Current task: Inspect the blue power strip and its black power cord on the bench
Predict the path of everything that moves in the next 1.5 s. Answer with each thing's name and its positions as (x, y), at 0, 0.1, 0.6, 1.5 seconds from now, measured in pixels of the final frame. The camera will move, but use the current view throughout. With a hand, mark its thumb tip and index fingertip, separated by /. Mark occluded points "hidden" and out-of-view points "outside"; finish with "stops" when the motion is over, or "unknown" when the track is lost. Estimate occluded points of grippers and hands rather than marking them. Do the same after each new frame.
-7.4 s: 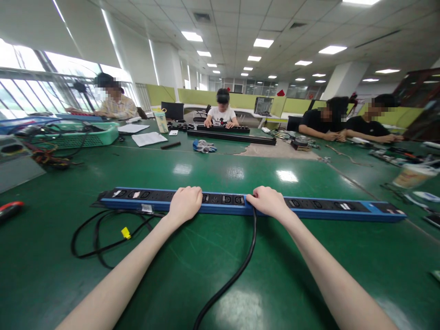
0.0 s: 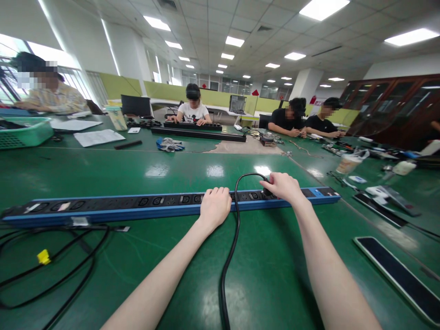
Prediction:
right hand: (262, 182)/(272, 185) (262, 182)/(272, 186) (260, 183)/(268, 187) (260, 188)/(267, 194)

